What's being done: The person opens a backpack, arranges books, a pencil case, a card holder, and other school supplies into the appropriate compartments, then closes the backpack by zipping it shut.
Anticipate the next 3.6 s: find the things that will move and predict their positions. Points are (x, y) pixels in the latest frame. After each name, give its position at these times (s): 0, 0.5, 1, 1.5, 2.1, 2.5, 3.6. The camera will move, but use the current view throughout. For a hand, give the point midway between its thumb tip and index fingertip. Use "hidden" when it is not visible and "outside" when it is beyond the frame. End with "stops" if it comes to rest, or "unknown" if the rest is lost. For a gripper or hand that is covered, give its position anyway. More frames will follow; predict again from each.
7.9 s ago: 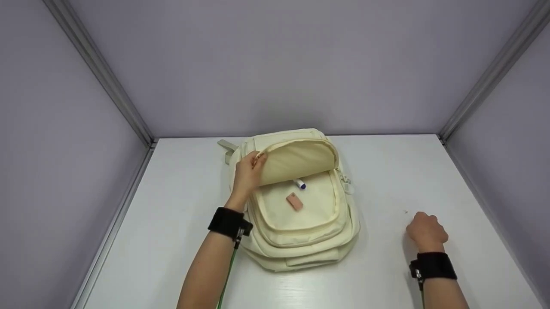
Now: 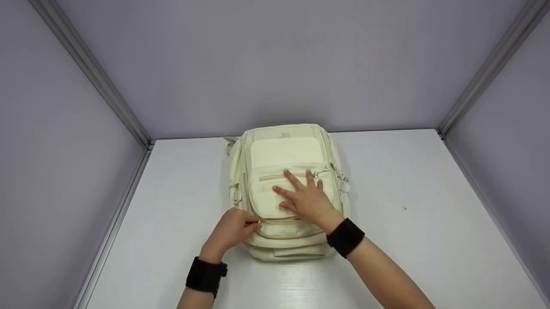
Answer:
left hand: (261, 226) (279, 226) (279, 218) (278, 215) (274, 199) stops
right hand: (277, 194) (278, 195) (282, 207) (281, 219) (288, 219) (288, 218) (329, 213)

